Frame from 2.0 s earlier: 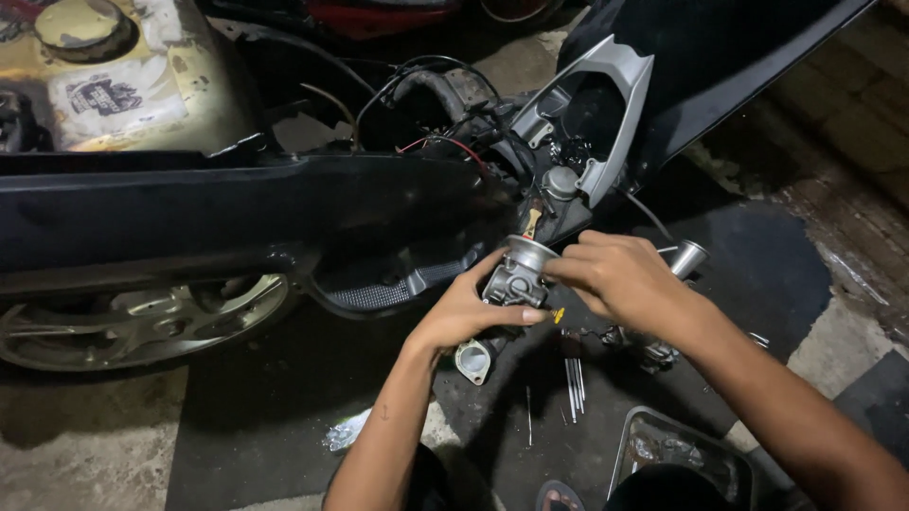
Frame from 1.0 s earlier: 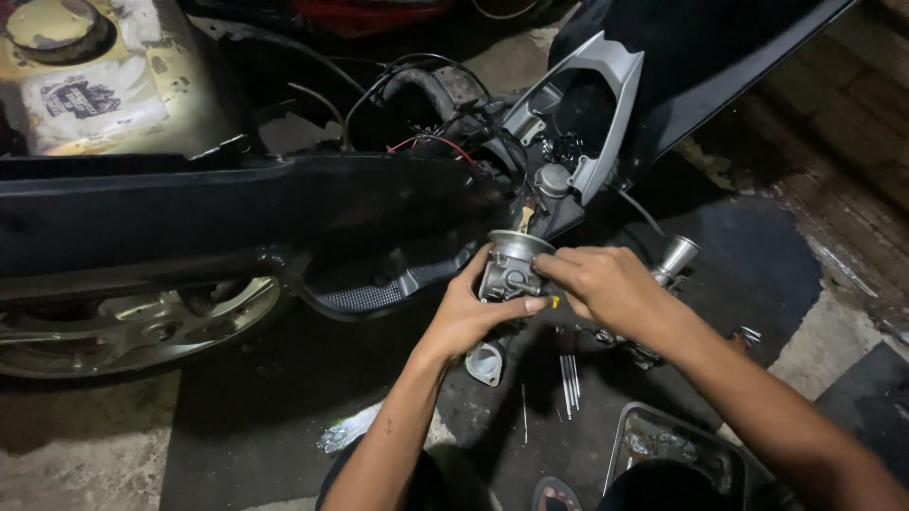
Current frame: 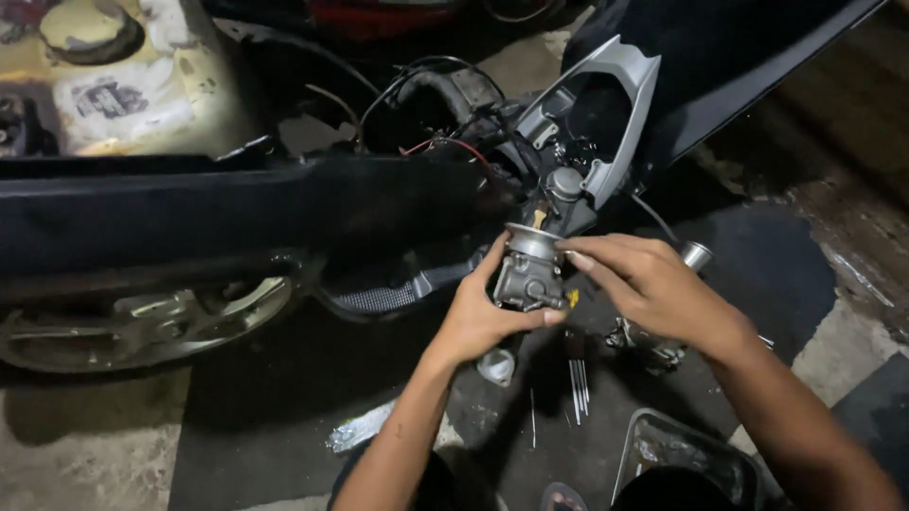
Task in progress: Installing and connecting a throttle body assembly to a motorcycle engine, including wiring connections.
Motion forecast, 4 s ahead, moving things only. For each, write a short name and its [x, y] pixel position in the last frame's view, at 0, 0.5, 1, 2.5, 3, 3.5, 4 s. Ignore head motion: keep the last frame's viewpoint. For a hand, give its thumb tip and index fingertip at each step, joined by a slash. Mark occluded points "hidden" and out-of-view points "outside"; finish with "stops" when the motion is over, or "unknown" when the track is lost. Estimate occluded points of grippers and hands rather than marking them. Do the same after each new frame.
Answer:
silver throttle body with intake manifold and yellow knob: [525, 284] [520, 302] [519, 307] [526, 296] [526, 290] [525, 287] [505, 263]
small L-shaped hex key: hidden [658, 237] [649, 227] [653, 231] [650, 228] [649, 212] [568, 253]
left hand: [560, 324]/[509, 234] [544, 352]/[527, 260] [548, 362]/[537, 265] [558, 338]/[525, 259] [559, 326]/[521, 257] [555, 323]/[521, 250] [547, 277]/[476, 232]
right hand: [582, 256]/[560, 245] [578, 297]/[562, 297] [577, 302]/[563, 304] [581, 284]/[562, 285] [576, 279]/[560, 278] [578, 268]/[560, 269] [571, 254]/[559, 248]

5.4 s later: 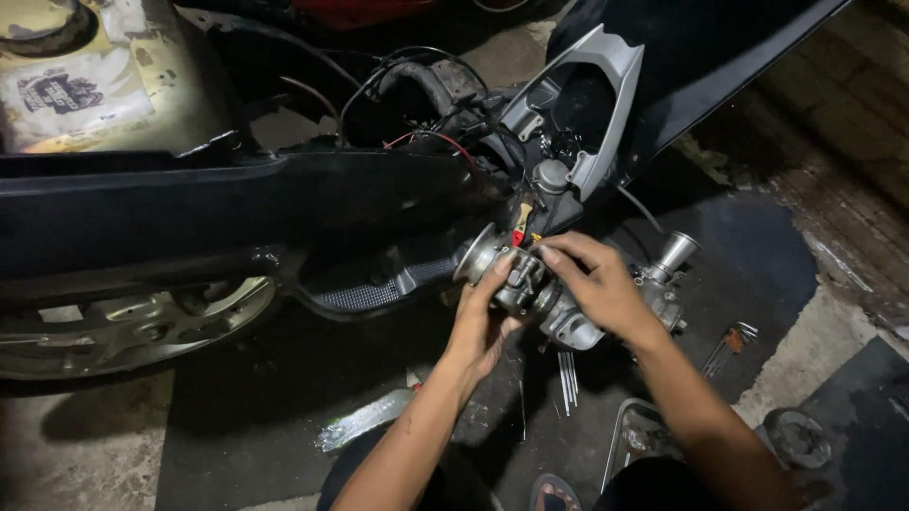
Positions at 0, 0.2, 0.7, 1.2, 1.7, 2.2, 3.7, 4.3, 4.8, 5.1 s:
small L-shaped hex key: [557, 251] [584, 231] [561, 268] [562, 258] [546, 271] [541, 272] [545, 296] hidden hidden hidden
left hand: [516, 246]/[509, 257] [513, 252]/[501, 269] [496, 236]/[485, 261] [503, 241]/[487, 266] [508, 240]/[485, 262] [509, 241]/[486, 263] [508, 245]/[490, 270] [504, 239]/[483, 265] [500, 240]/[468, 262] [511, 251]/[486, 271]
right hand: [542, 250]/[530, 248] [586, 238]/[582, 231] [570, 257]/[559, 266] [561, 251]/[551, 263] [546, 272]/[534, 282] [544, 267]/[544, 288] [547, 276]/[549, 286] [551, 257]/[568, 283] [562, 251]/[583, 288] [558, 269]/[539, 287]

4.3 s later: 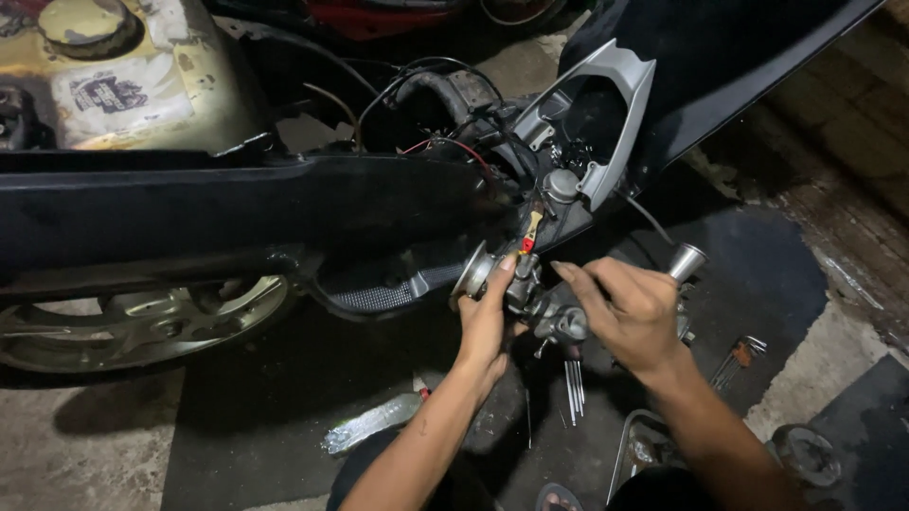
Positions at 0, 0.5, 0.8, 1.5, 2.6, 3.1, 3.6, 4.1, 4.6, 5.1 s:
silver throttle body with intake manifold and yellow knob: [523, 288] [521, 288] [529, 290] [547, 306] [541, 300] [530, 290] [526, 280] [505, 268] [525, 257] [572, 254]
small L-shaped hex key: hidden hidden hidden [596, 319] [584, 301] [581, 295] [606, 253] [587, 257] [620, 254] [683, 202]
left hand: [520, 244]/[496, 270] [514, 245]/[480, 267] [525, 257]/[498, 276] [546, 268]/[526, 290] [541, 260]/[519, 287] [527, 253]/[510, 280] [518, 251]/[496, 267] [490, 241]/[475, 254] [484, 251]/[480, 242] [490, 248]/[505, 239]
right hand: [565, 263]/[581, 289] [575, 258]/[596, 295] [572, 274]/[552, 292] [597, 331]/[581, 329] [578, 317]/[570, 320] [549, 289]/[542, 287] [594, 257]/[595, 260] [534, 285]/[552, 253] [565, 274]/[583, 252] [631, 228]/[635, 200]

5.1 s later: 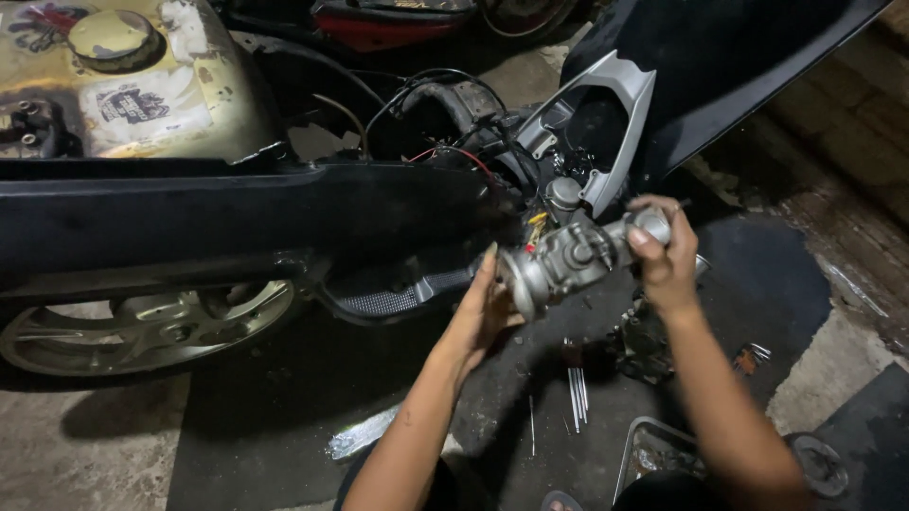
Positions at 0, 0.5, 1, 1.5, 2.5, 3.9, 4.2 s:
silver throttle body with intake manifold and yellow knob: [574, 257] [552, 296] [528, 272] [498, 252] [516, 262] [526, 281] [527, 282]
small L-shaped hex key: [682, 206] [599, 186] [573, 223] [545, 262] [556, 243] [655, 208] [674, 228]
left hand: [493, 250]/[508, 242] [549, 323]/[546, 277] [547, 307]/[503, 234] [514, 266]/[486, 221] [538, 289]/[505, 224] [545, 317]/[527, 250] [544, 317]/[529, 254]
right hand: [631, 231]/[635, 204] [568, 244]/[562, 197] [558, 201]/[553, 181] [554, 259]/[543, 253] [564, 239]/[559, 236] [568, 266]/[559, 262] [567, 272]/[565, 270]

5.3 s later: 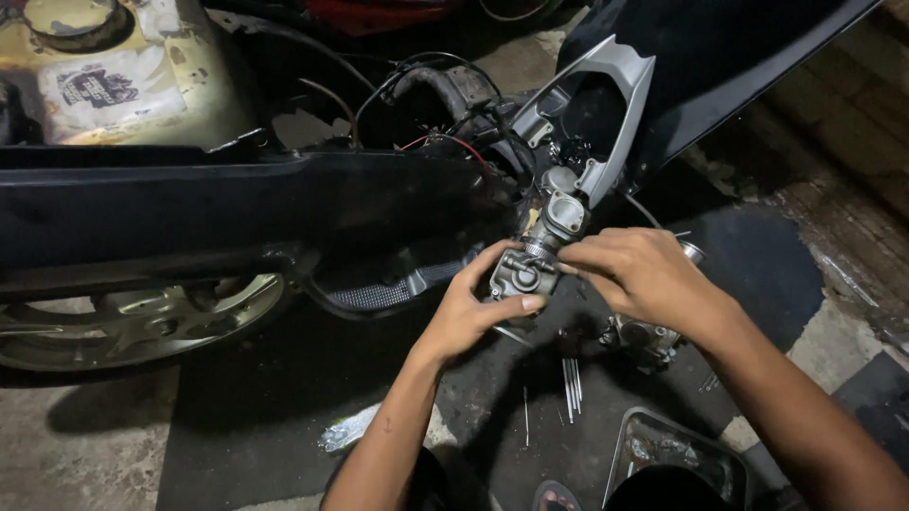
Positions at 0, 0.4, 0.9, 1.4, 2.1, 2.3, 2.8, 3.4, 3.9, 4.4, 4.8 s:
small L-shaped hex key: [677, 236] [617, 246] [550, 256] [544, 256] [551, 248] [544, 247] [539, 250] [538, 255] stops
left hand: [547, 309]/[528, 246] [540, 303]/[520, 243] [547, 294]/[517, 239] [559, 293]/[513, 236] [553, 287]/[509, 228] [550, 287]/[508, 230] [553, 285]/[507, 233] [558, 288]/[504, 240] stops
right hand: [577, 271]/[565, 266] [568, 266]/[568, 265] [563, 256]/[560, 260] [565, 253]/[555, 259] [569, 246]/[566, 247] [567, 245]/[560, 248] [564, 243]/[548, 237] [560, 249]/[548, 249] [548, 249]/[541, 251] [557, 248]/[551, 242] [547, 243]/[542, 241]

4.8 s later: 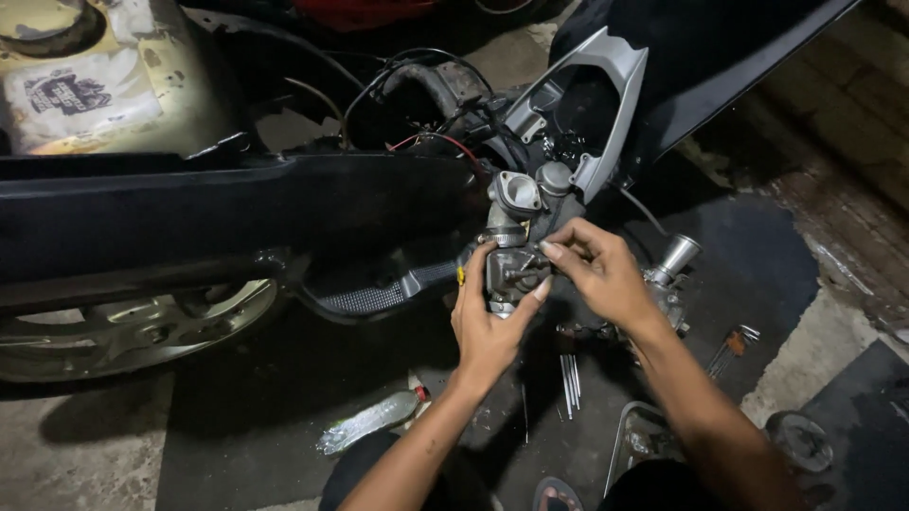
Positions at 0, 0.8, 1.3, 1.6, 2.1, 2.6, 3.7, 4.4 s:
silver throttle body with intake manifold and yellow knob: [514, 268] [514, 267] [526, 267] [522, 265] [531, 273] [539, 281] [554, 256] [546, 264]
small L-shaped hex key: [533, 257] [533, 260] [547, 256] [586, 225] [593, 220] [598, 230] hidden hidden
left hand: [552, 289]/[495, 241] [548, 292]/[495, 243] [560, 296]/[516, 232] [549, 293]/[506, 230] [558, 308]/[518, 238] [571, 317]/[532, 246] [533, 310]/[434, 224] [551, 313]/[500, 229]
right hand: [541, 242]/[536, 240] [545, 247]/[540, 245] [567, 250]/[559, 248] [588, 227]/[580, 228] [596, 228]/[592, 209] [576, 245]/[568, 230] [639, 249]/[639, 212] [627, 278]/[629, 219]

